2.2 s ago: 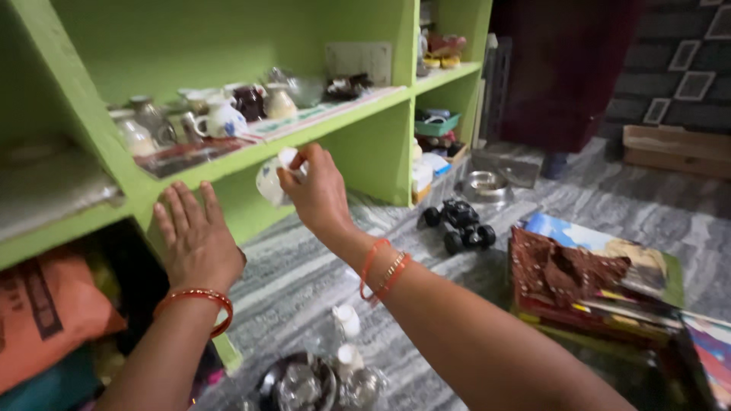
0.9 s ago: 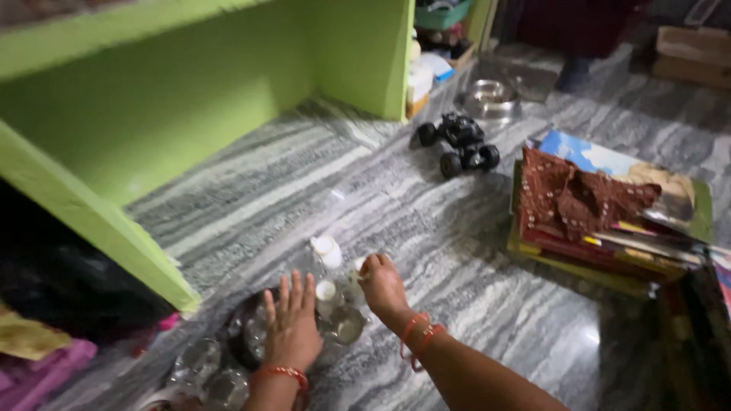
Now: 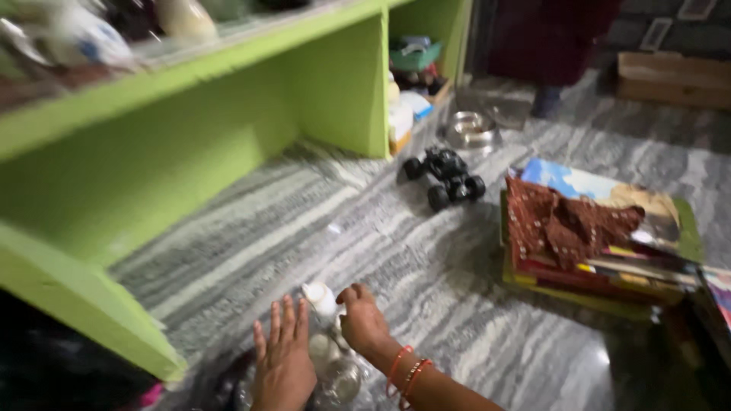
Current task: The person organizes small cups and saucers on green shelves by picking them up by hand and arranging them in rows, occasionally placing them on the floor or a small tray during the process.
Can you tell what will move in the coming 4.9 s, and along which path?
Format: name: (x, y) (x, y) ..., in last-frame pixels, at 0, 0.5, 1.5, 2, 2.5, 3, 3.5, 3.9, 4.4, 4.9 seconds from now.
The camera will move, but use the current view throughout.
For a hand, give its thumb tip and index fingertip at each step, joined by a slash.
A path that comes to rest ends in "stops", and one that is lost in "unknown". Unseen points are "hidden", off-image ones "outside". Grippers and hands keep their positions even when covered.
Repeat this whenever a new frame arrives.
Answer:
white teacup with blue flower: (89, 37) (89, 37) (89, 37) outside (91, 1) (179, 117) (300, 410) outside outside outside
left hand: (299, 351)/(300, 296) (122, 135)/(107, 45) (120, 123)/(38, 34) (118, 123)/(43, 51) (108, 125)/(26, 28) (99, 222)/(59, 116) outside/(224, 410) outside outside outside
right hand: (344, 312)/(341, 296) (212, 109)/(204, 84) (67, 39)/outside (53, 6)/outside outside (191, 100)/(220, 98) (308, 408)/(329, 392) outside outside outside

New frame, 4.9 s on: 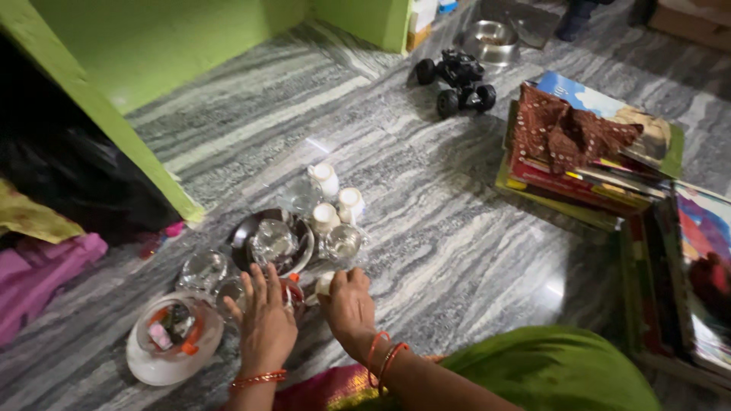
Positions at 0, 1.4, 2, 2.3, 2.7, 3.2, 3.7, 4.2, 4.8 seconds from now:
left hand: (288, 308)/(267, 265) (163, 68)/outside outside outside outside outside outside outside outside
right hand: (321, 294)/(335, 283) outside outside outside outside outside outside outside outside

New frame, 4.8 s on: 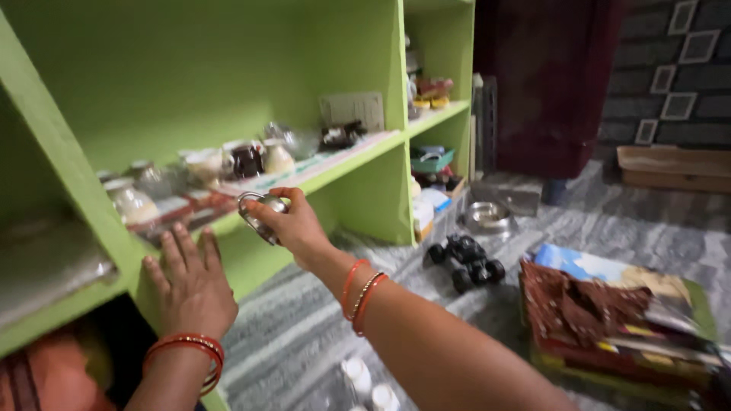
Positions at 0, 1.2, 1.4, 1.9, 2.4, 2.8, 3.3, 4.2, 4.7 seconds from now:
small steel cup: (266, 217) outside outside outside outside outside outside hidden hidden
left hand: (217, 282)/(204, 229) outside outside outside outside outside (281, 373)/(304, 312) (220, 178)/(199, 148) (212, 189)/(189, 161)
right hand: (250, 204)/(271, 194) outside outside outside outside outside (361, 330)/(356, 299) (263, 162)/(259, 154) (221, 176)/(224, 165)

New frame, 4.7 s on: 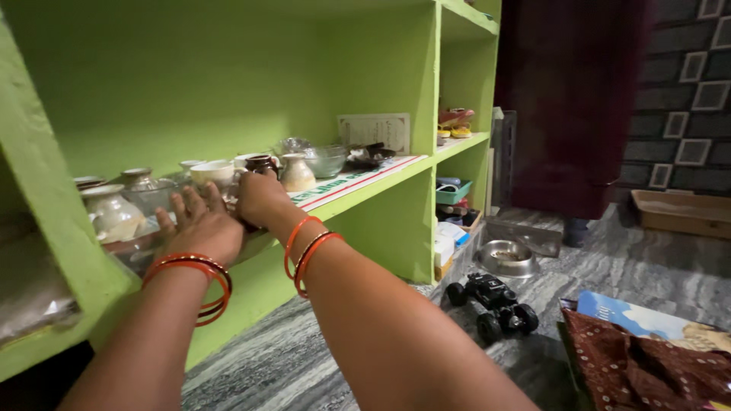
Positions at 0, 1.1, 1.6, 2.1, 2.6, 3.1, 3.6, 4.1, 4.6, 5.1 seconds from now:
dark brown glazed cup: (260, 168) (264, 174) (262, 173) (255, 180) (255, 189) (260, 195) (340, 254) outside outside outside
left hand: (230, 217)/(205, 180) (231, 228)/(183, 187) (215, 223)/(183, 185) (215, 222)/(198, 182) (225, 215)/(200, 182) (232, 223)/(200, 201) (249, 325)/(219, 256) outside outside outside
right hand: (239, 200)/(243, 187) (232, 213)/(239, 198) (234, 193)/(245, 190) (246, 191)/(255, 185) (257, 202)/(267, 191) (271, 203)/(285, 198) (342, 260)/(352, 254) outside outside outside

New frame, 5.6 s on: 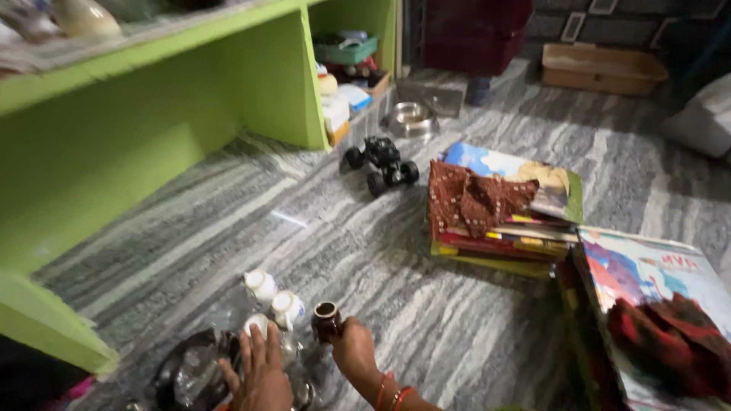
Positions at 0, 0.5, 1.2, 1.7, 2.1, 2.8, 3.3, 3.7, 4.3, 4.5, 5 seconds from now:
dark brown glazed cup: (327, 323) (319, 337) (320, 332) (325, 327) stops
left hand: (282, 375)/(267, 325) (283, 377)/(276, 324) (278, 377)/(277, 320) (227, 355)/(226, 282) (52, 283)/(39, 181) outside outside outside outside outside outside
right hand: (330, 334)/(341, 333) (331, 355)/(338, 345) (333, 353)/(335, 332) (279, 296)/(284, 260) (132, 222)/(141, 165) (3, 92)/outside outside outside outside outside outside

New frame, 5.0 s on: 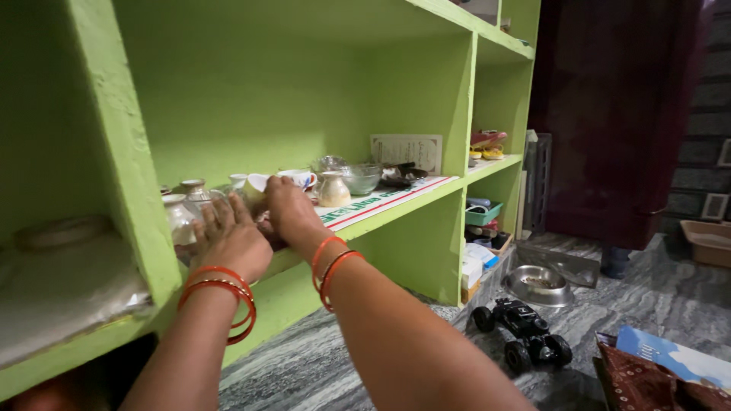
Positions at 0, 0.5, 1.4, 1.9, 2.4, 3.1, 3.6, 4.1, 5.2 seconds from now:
cream and beige teacup: (259, 190) (286, 184) (374, 386) outside outside outside outside hidden hidden
left hand: (258, 230)/(229, 191) (279, 232)/(262, 193) outside outside outside outside outside outside (338, 371)/(353, 289)
right hand: (272, 215)/(275, 190) (301, 190)/(297, 191) (407, 396)/(404, 391) outside outside outside outside outside (393, 317)/(381, 262)

